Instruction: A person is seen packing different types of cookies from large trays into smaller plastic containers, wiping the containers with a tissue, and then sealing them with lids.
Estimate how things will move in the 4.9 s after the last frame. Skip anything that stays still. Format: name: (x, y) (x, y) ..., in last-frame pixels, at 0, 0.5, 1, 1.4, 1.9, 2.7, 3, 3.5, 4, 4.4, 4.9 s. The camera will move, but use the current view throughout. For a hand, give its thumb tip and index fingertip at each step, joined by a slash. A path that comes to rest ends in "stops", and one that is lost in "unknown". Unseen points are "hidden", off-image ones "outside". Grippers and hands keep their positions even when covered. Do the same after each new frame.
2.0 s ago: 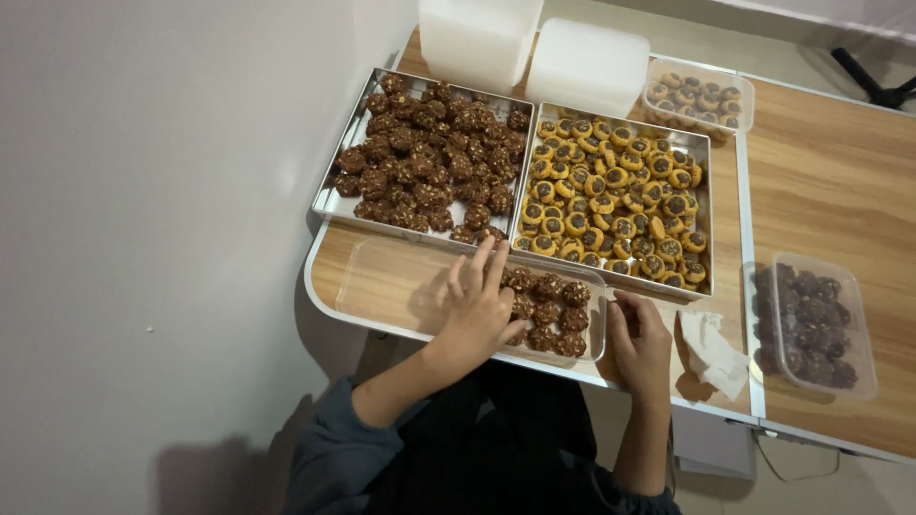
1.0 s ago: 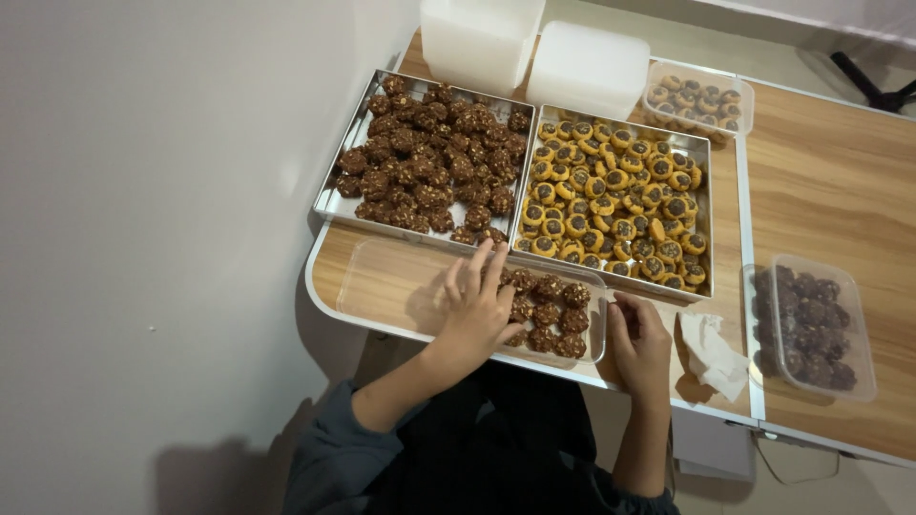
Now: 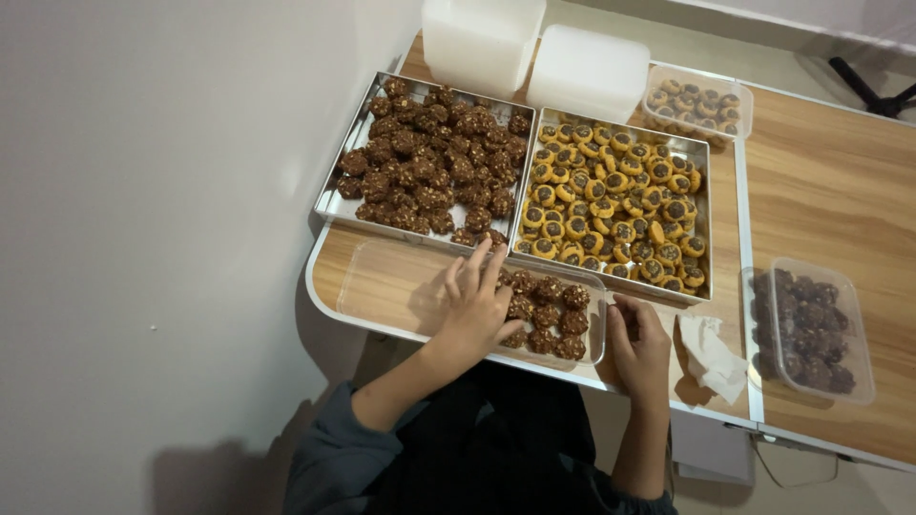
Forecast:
chocolate nut cookie: hidden hidden hidden (400, 135) (406, 136) (535, 279) (555, 311) (548, 310) stops
left hand: (520, 323)/(504, 297) (407, 242)/(400, 240) (378, 155)/(365, 140) (402, 152)/(392, 128) (401, 151)/(399, 136) (523, 299)/(549, 265) (535, 325)/(565, 306) (528, 325)/(556, 304) (527, 322)/(556, 303) (527, 315)/(554, 293) (349, 235)/(345, 219)

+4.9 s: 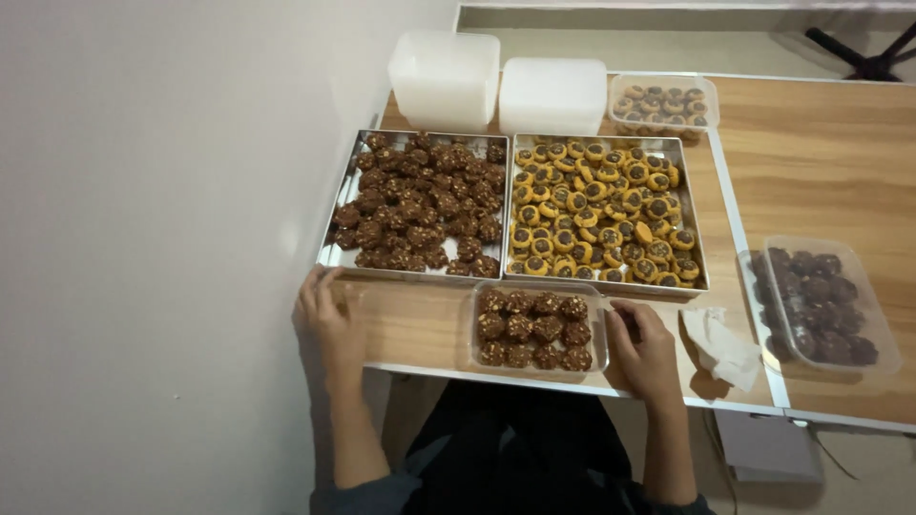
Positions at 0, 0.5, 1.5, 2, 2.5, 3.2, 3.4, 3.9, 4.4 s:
left hand: (348, 284)/(343, 270) (361, 287)/(353, 272) (387, 263)/(373, 250) (429, 245)/(405, 245) (435, 242)/(406, 247) (445, 255)/(416, 249) (461, 271)/(427, 259) (527, 326)/(495, 311) (563, 341)/(526, 320)

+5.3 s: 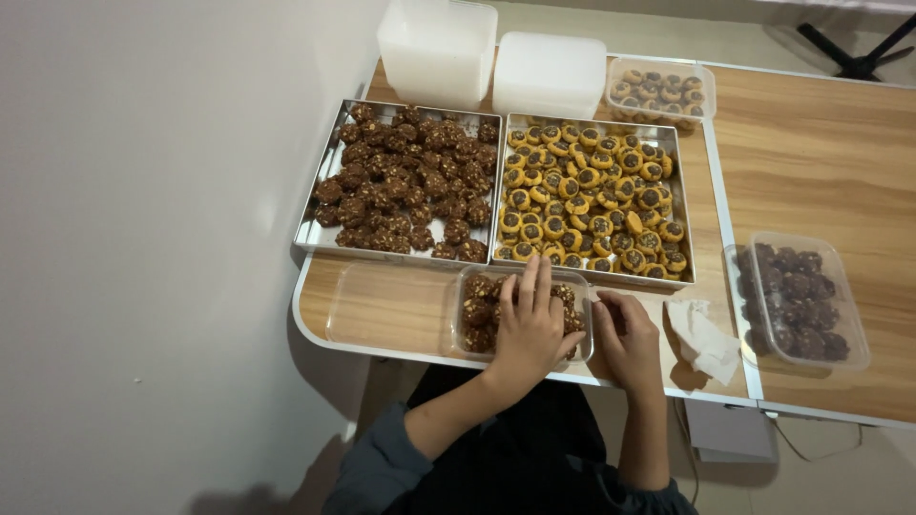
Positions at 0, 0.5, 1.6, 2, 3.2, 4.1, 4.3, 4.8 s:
left hand: (581, 334)/(550, 310) (573, 344)/(552, 311) (565, 333)/(547, 307) stops

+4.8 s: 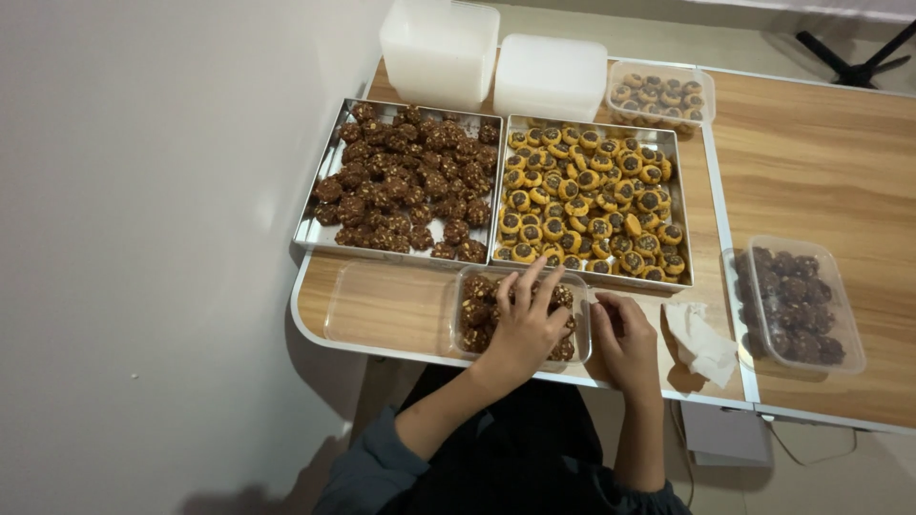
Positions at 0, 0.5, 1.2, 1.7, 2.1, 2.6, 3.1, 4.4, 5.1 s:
chocolate nut cookie: hidden hidden hidden hidden hidden hidden (419, 187) (417, 198) (430, 219)
left hand: (563, 334)/(557, 319) (566, 335)/(556, 323) (547, 321)/(526, 306) (388, 220)/(375, 207) (411, 204)/(401, 191) (426, 199)/(403, 193) (430, 205)/(396, 196) (430, 216)/(410, 196) (442, 240)/(428, 216)

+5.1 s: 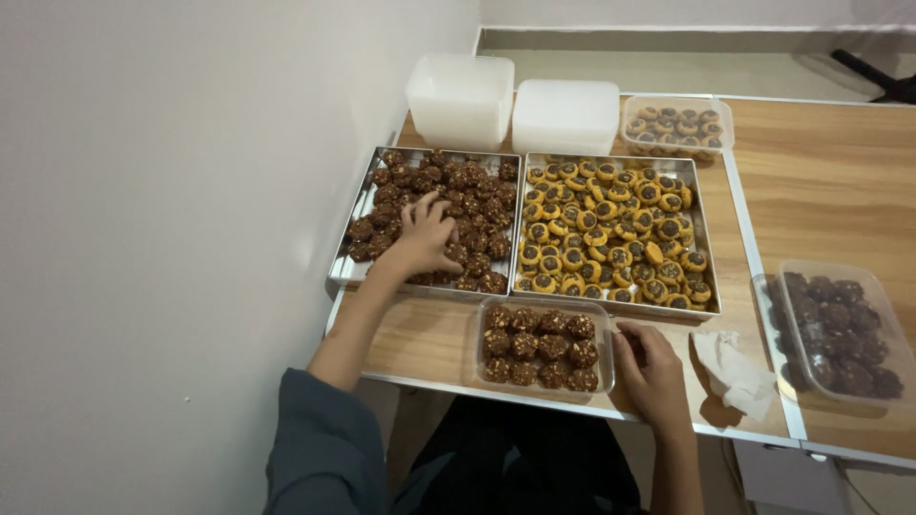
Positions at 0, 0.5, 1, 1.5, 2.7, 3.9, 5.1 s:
chocolate nut cookie: hidden hidden hidden hidden (414, 162) (423, 150) (398, 188)
left hand: (464, 273)/(451, 251) (417, 218)/(419, 219) (447, 184)/(447, 179) (472, 186)/(448, 186) (453, 241)/(428, 233) (411, 159)/(429, 152) (422, 194)/(413, 190)

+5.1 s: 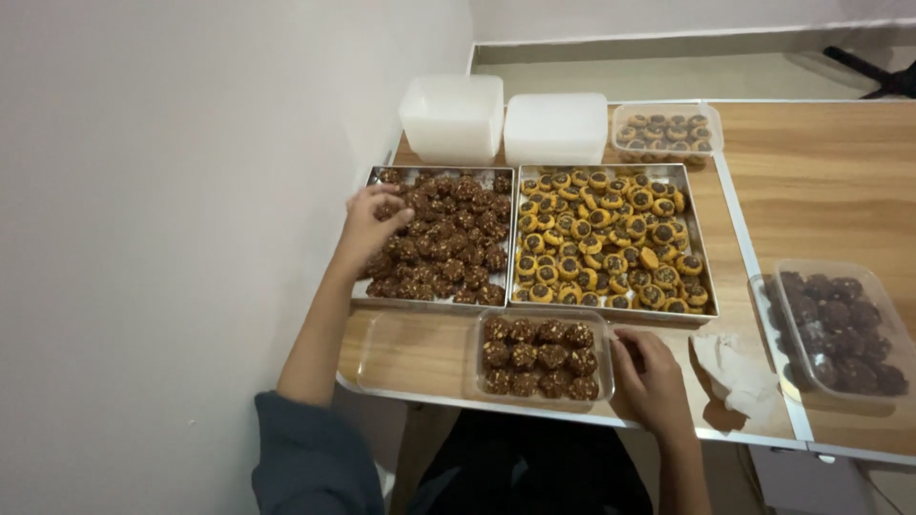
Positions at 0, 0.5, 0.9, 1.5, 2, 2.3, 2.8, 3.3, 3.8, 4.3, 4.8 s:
chocolate nut cookie: (392, 207) (430, 346) (499, 398) (504, 402) (585, 379) (576, 386) (563, 375) (565, 377) stops
left hand: (415, 212)/(407, 208) (445, 363)/(427, 331) (503, 410)/(499, 403) (509, 416)/(502, 409) (489, 398)/(476, 376) (492, 402)/(476, 377) (491, 396)/(493, 373) (489, 395)/(494, 374) (492, 394)/(489, 372) (495, 396)/(491, 375) (515, 412)/(504, 371)
right hand: (615, 346)/(611, 334) (659, 349)/(661, 336) (540, 420)/(547, 390) (516, 425)/(523, 392) (592, 402)/(597, 367) (593, 411)/(584, 374) (582, 395)/(568, 361) (583, 398)/(572, 362) (583, 395)/(575, 362) (578, 397)/(570, 363) (582, 405)/(574, 368)

